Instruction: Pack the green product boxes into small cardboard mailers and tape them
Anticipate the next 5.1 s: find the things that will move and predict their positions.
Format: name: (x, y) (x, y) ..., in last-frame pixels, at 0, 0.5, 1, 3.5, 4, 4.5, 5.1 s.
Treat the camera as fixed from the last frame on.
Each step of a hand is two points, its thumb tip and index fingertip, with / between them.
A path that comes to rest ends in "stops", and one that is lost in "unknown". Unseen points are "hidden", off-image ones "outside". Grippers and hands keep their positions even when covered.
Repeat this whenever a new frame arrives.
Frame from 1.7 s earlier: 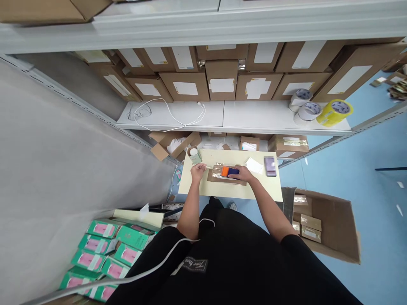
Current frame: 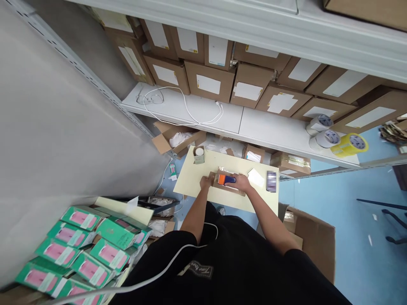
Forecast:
orange and blue tape dispenser: (226, 180) (226, 179) (228, 179) (257, 201) stops
right hand: (225, 184)/(232, 180) (224, 184)/(231, 179) (227, 185)/(235, 181) (244, 179)/(243, 179) (240, 187)/(241, 181) (240, 192)/(242, 185) (237, 193)/(239, 182)

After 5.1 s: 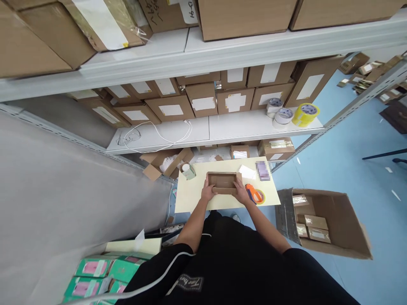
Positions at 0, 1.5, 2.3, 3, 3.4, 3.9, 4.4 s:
small cardboard mailer: (223, 183) outside outside outside outside outside outside
left hand: (218, 193)/(215, 185) outside outside outside outside outside outside
right hand: (232, 192)/(232, 181) (166, 270)/(162, 255) outside outside outside outside outside

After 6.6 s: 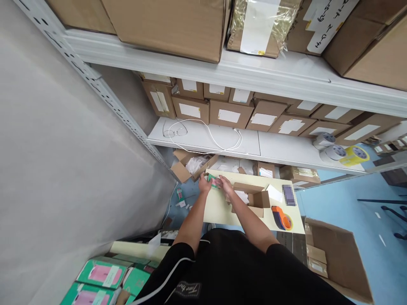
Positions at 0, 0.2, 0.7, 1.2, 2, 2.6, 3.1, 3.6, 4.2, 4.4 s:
small cardboard mailer: (249, 200) (249, 200) (249, 200) (249, 201) (252, 197) (265, 242) outside outside outside outside
green and pink product box: (214, 181) (211, 178) (236, 184) (247, 199) (248, 199) (258, 239) outside outside outside outside
left hand: (211, 179)/(204, 173) (206, 177)/(199, 170) (227, 182)/(221, 174) (239, 196)/(238, 186) (243, 209)/(242, 208) (255, 254)/(254, 252) outside outside outside outside
right hand: (220, 176)/(217, 176) (224, 177)/(224, 173) (251, 184)/(248, 180) (264, 196)/(269, 191) (265, 200)/(268, 187) (277, 229)/(274, 211) outside outside outside outside

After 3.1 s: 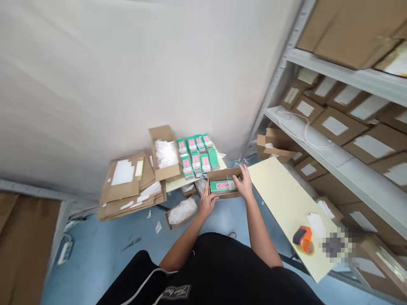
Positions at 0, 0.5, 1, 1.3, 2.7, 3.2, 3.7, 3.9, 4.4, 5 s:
small cardboard mailer: (225, 184) (158, 193) (157, 192) (159, 190) (159, 191) (155, 197) (157, 198) stops
green and pink product box: (223, 186) (159, 196) (158, 194) (160, 192) (159, 193) (153, 201) (149, 203) (151, 200) (151, 205) (149, 203)
white foam sheet: hidden hidden hidden (162, 159) (155, 162) (161, 195) (161, 198) (163, 196) (163, 201) (162, 199)
left hand: (217, 197)/(218, 196) (155, 209)/(158, 209) (151, 207)/(155, 206) (153, 204)/(156, 204) (152, 206)/(154, 205) (148, 212)/(151, 211) (144, 215)/(147, 214) (147, 211)/(150, 211) (145, 215)/(149, 216) (146, 215)/(149, 213)
right hand: (234, 176)/(238, 165) (167, 178)/(170, 166) (159, 171)/(160, 161) (162, 166)/(164, 156) (160, 169)/(159, 169) (165, 183)/(169, 180) unknown

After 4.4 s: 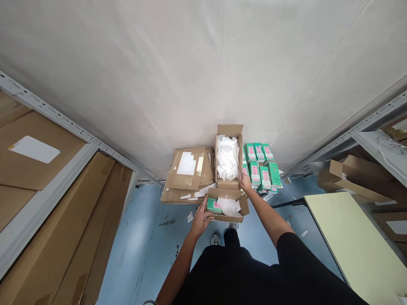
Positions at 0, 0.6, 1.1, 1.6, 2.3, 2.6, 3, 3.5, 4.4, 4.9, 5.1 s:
small cardboard mailer: (226, 205) (225, 203) (234, 202) (269, 205) (389, 250) outside (385, 243) (379, 239) (383, 241) (377, 242) (378, 244)
green and pink product box: (216, 206) (215, 204) (224, 203) (258, 205) (369, 239) (387, 242) (372, 231) (368, 235) hidden hidden hidden
white foam sheet: (229, 207) (228, 205) (237, 203) (272, 207) (392, 255) outside (386, 248) (379, 242) (383, 241) hidden hidden
left hand: (212, 216)/(214, 217) (212, 215)/(214, 215) (222, 213)/(224, 213) (253, 214)/(254, 214) (352, 242)/(351, 241) (370, 242)/(368, 243) (362, 232)/(363, 230) (346, 225)/(362, 229) (359, 224)/(373, 216) (357, 230)/(364, 230) (358, 235)/(366, 233)
right hand: (240, 174)/(240, 175) (239, 173)/(242, 177) (249, 181)/(252, 172) (285, 205)/(288, 194) outside outside (406, 282)/outside (370, 257)/(382, 255) (393, 264)/(397, 274) (384, 263)/(391, 268) (386, 266)/(390, 266)

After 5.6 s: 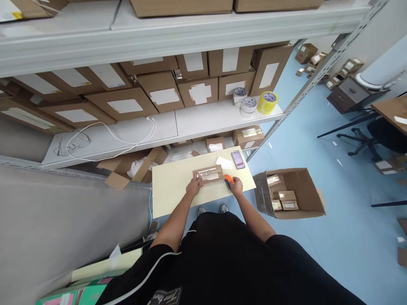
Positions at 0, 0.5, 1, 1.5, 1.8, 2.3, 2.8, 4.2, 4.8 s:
orange and blue tape dispenser: (230, 180) (231, 182) (219, 170) (220, 175) (222, 176) (221, 174) (221, 172) (211, 178) (210, 178)
left hand: (203, 184)/(202, 175) (203, 185)/(201, 176) (204, 188)/(202, 177) (206, 176)/(205, 171) (218, 170)/(217, 172) (215, 169)/(215, 170) (188, 165)/(189, 168) (195, 183)/(193, 188) (196, 179)/(198, 181)
right hand: (231, 181)/(230, 179) (230, 187)/(232, 183) (221, 176)/(222, 173) (220, 179)/(221, 177) (222, 182)/(222, 179) (221, 178)/(222, 176) (221, 175)/(226, 175) (208, 180)/(212, 177) (208, 179)/(215, 177)

